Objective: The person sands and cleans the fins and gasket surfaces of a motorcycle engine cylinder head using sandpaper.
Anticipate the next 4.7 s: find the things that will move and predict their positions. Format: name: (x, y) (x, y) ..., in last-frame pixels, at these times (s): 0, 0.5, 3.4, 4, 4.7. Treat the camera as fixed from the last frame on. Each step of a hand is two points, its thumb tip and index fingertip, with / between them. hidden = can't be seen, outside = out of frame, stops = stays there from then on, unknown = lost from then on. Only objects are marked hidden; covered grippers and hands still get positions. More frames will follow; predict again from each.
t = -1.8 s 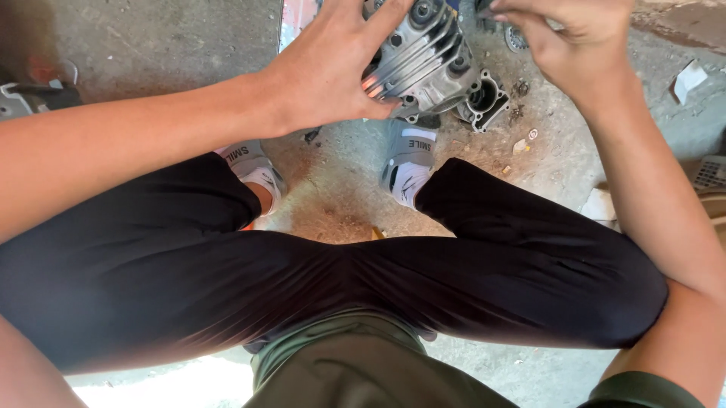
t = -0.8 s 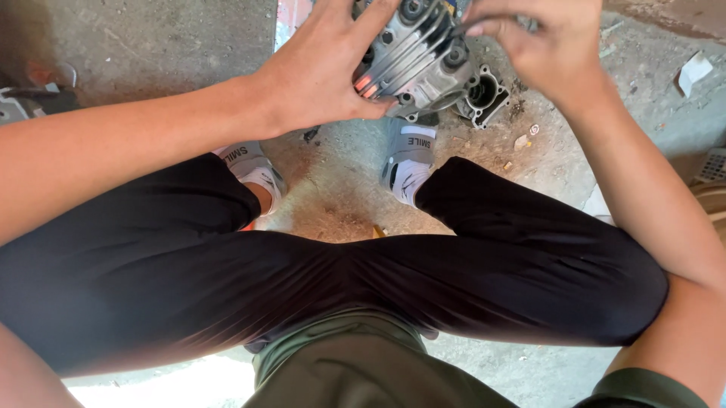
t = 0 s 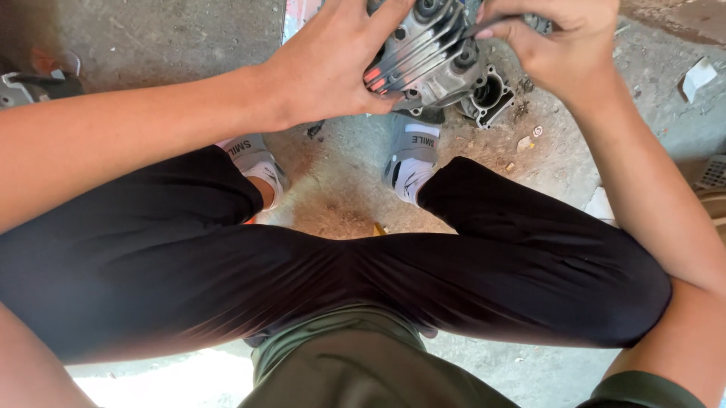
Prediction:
dark folded sandpaper: (481, 25) (483, 16) (500, 8) (496, 3) (491, 13)
right hand: (489, 22)/(486, 20) (509, 10)/(491, 8) (493, 16)/(499, 2) (496, 12)/outside (474, 33)/(483, 9)

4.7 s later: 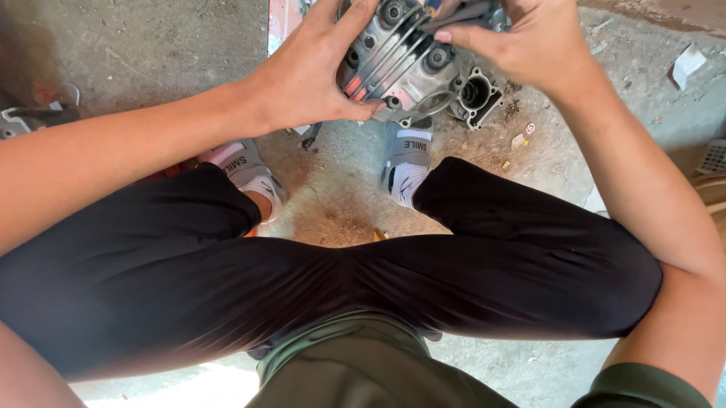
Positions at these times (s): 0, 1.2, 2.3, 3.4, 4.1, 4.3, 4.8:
dark folded sandpaper: (459, 16) (465, 19) (469, 11) (452, 22) (454, 24) (439, 31) (447, 24)
right hand: (446, 35)/(451, 13) (463, 33)/(468, 15) (474, 28)/(473, 7) (458, 22)/(449, 22) stops

